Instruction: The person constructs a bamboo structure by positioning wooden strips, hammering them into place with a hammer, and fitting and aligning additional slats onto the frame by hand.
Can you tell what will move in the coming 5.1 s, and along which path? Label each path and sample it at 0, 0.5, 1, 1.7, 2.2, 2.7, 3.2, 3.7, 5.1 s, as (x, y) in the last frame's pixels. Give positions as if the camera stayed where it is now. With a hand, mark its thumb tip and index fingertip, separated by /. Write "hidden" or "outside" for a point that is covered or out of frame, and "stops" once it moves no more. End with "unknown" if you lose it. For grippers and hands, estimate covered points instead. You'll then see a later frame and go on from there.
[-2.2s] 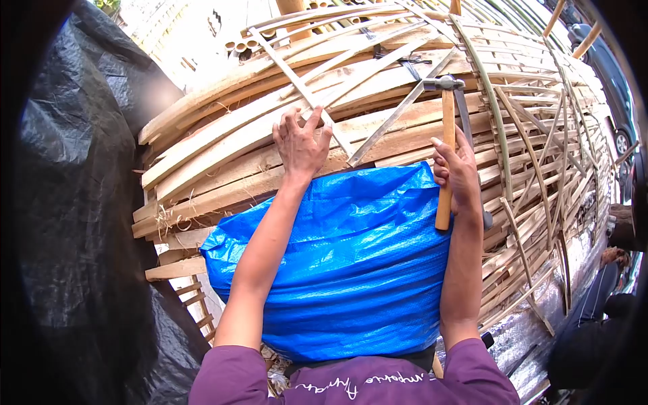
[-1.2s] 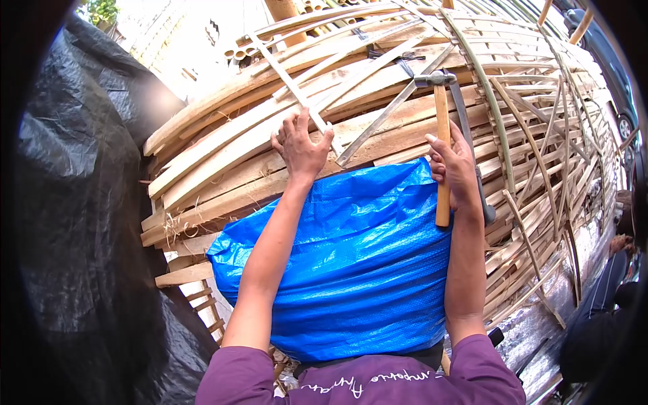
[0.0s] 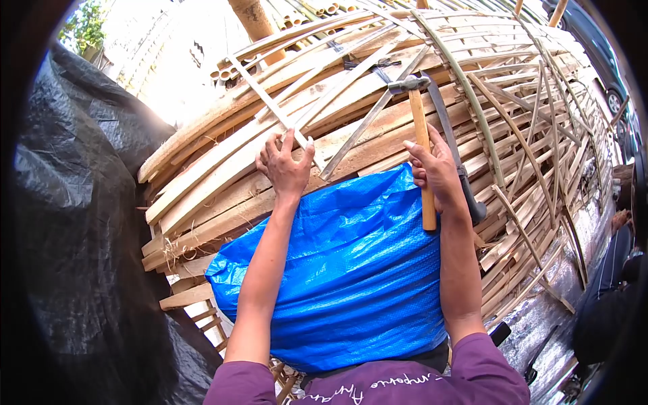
wooden-handled hammer: (421, 137) (423, 136) (421, 136) (433, 140) (495, 259) (486, 269) (493, 279) stops
bamboo slat frame: (329, 79) (329, 79) (333, 79) (339, 75) (352, 63) (354, 70) (349, 75) (336, 79) (327, 101)
left hand: (312, 148)/(292, 132) (312, 145)/(290, 130) (309, 144)/(289, 130) (299, 137)/(294, 134) (298, 143)/(290, 135) (297, 132)/(289, 126) (293, 125)/(284, 121) (292, 127)/(281, 120) (292, 138)/(289, 129)
right hand: (406, 144)/(414, 125) (408, 144)/(415, 125) (409, 144)/(416, 126) (430, 145)/(429, 135) (494, 278)/(506, 255) (487, 290)/(498, 276) (497, 294)/(512, 283) (522, 338)/(526, 335) (549, 226)/(551, 217)

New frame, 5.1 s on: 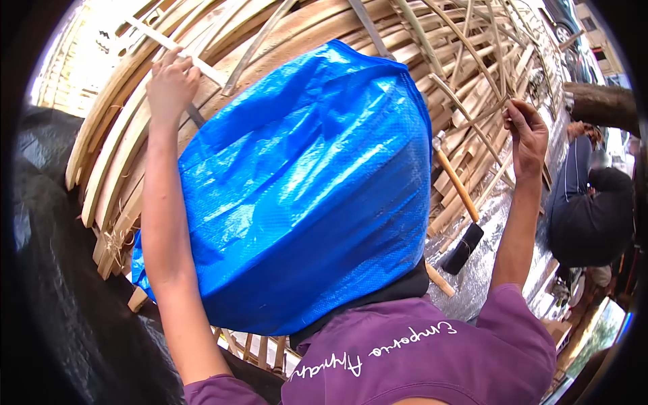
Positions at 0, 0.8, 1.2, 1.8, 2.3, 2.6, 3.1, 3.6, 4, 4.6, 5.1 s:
wooden-handled hammer: (453, 176) (453, 176) (453, 176) (453, 176) (453, 176) (453, 176) (453, 176) (453, 176) (453, 176) (447, 163) (466, 167)
bamboo slat frame: (225, 18) (204, 8) (202, 10) (196, 6) (193, 6) (193, 3) (195, 0) outside outside (218, 2) (212, 7)
left hand: (192, 67)/(188, 60) (183, 67)/(170, 50) (187, 69)/(172, 53) (193, 62)/(169, 52) (193, 62)/(168, 51) (192, 60)/(168, 50) (185, 59)/(162, 49) (189, 56)/(166, 48) (189, 57)/(186, 53) stops
right hand: (511, 108)/(510, 99) (183, 42)/(183, 41) (184, 53)/(181, 49) (181, 50)/(180, 46) (184, 51)/(184, 47) (182, 55)/(185, 52) (184, 56)/(185, 53) (200, 45)/(194, 31) (462, 123)/(467, 100) (447, 179)/(454, 154) (461, 180)/(463, 172)

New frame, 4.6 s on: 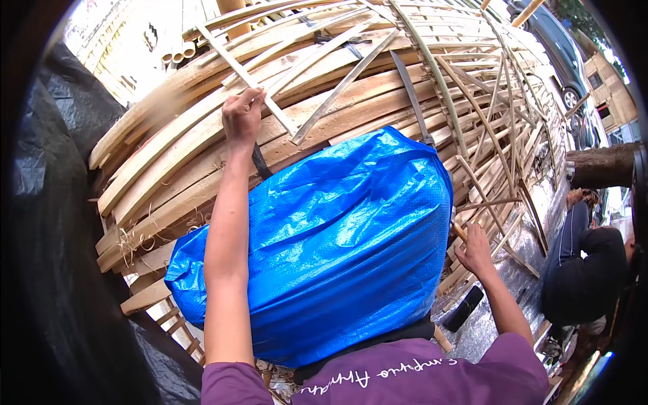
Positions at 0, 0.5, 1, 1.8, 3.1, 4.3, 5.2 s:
wooden-handled hammer: (460, 232) (475, 235) (363, 47) (291, 101) (289, 93) (290, 102) (288, 80)
left hand: (265, 94)/(261, 91) (267, 94)/(262, 92) (267, 92)/(254, 75) (264, 95)/(242, 73) stops
right hand: (459, 245)/(467, 224) (472, 246)/(473, 240) (360, 72)/(350, 77) (296, 113)/(304, 110) (292, 107)/(301, 106) (293, 115)/(304, 114) (288, 101)/(298, 99)

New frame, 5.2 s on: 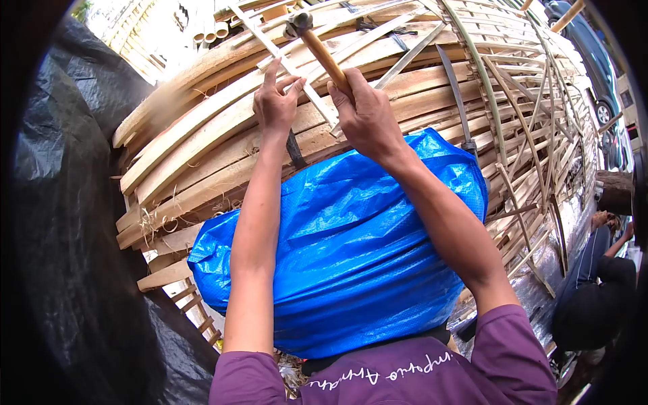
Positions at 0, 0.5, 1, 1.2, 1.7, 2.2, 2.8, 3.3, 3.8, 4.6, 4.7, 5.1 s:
wooden-handled hammer: (332, 69) (330, 84) (329, 77) (330, 83) (334, 82) (337, 71) (331, 78) (340, 63) (345, 64) (370, 93) stops
bamboo slat frame: (342, 40) (341, 41) (341, 40) (341, 42) (342, 41) (346, 44) (342, 44) (351, 41) (349, 43) (344, 33) (344, 30) (350, 29)
left hand: (305, 79)/(280, 59) (304, 78)/(278, 59) (305, 78)/(278, 61) (305, 77)/(278, 59) (317, 89)/(287, 61) (321, 98)/(283, 66) (321, 95)/(285, 67) (320, 98)/(287, 71) (320, 98)/(288, 72) (299, 91)/(291, 55) (306, 91)/(284, 56) (291, 74)/(275, 63)
right hand: (331, 91)/(341, 89) (332, 101)/(343, 99) (330, 97)/(342, 97) (332, 101)/(342, 101) (336, 99)/(348, 99) (333, 88)/(343, 93) (331, 90)/(342, 90) (330, 75)/(343, 79) (333, 86)/(344, 86) (358, 104)/(371, 103) (357, 103)/(370, 102) (348, 108)/(368, 105)

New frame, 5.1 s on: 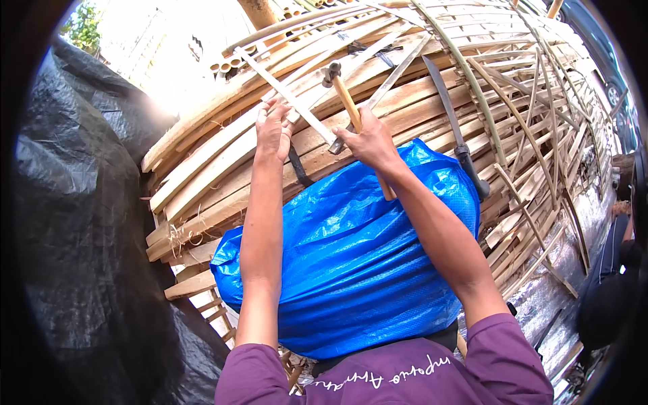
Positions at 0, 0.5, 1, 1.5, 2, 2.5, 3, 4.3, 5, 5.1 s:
wooden-handled hammer: (354, 116) (351, 119) (341, 123) (324, 123) (331, 111) (354, 123) (365, 117) (361, 120) (359, 115) (361, 112)
bamboo slat frame: (332, 59) (331, 59) (333, 59) (329, 62) (328, 58) (330, 56) (330, 57) (328, 59) (315, 66) (311, 62)
left hand: (288, 105)/(275, 95) (277, 101)/(281, 103) (313, 125)/(290, 100) (318, 129)/(291, 106) (318, 128)/(290, 105) (303, 113)/(277, 96) (289, 105)/(287, 105) (293, 101)/(295, 102) (276, 109)/(267, 102) (271, 102)/(261, 93)
right hand: (338, 129)/(356, 125) (335, 134)/(354, 127) (333, 137)/(348, 131) (326, 133)/(337, 130) (330, 128)/(341, 125) (333, 132)/(352, 122) (338, 120)/(355, 112) (340, 130)/(354, 122) (335, 126)/(347, 116) (337, 121)/(350, 113)

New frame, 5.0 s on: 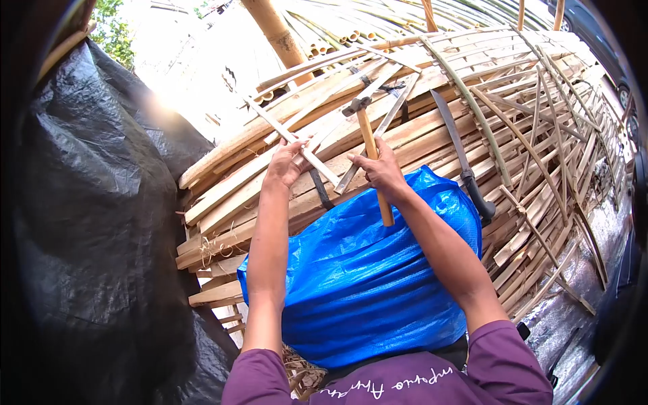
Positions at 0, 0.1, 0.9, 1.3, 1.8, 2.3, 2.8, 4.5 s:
wooden-handled hammer: (371, 147) (373, 144) (389, 137) (406, 133) (444, 128) (436, 132) (433, 134) (416, 132)
bamboo slat frame: (334, 105) (331, 102) (237, 64) (253, 42) (312, 121) (311, 133) (309, 131) (279, 136)
left hand: (303, 141)/(296, 135) (299, 135)/(290, 127) (191, 111)/(186, 92) (208, 122)/(217, 98) (301, 171)/(307, 161) (303, 188)/(306, 179) (296, 182)/(298, 169) (270, 184)/(270, 180)
right hand: (350, 157)/(362, 148) (352, 152)/(363, 146) (370, 139)/(381, 139) (391, 123)/(398, 128) (435, 114)/(440, 118) (428, 116)/(434, 118) (426, 115)/(433, 120) (406, 119)/(415, 122)

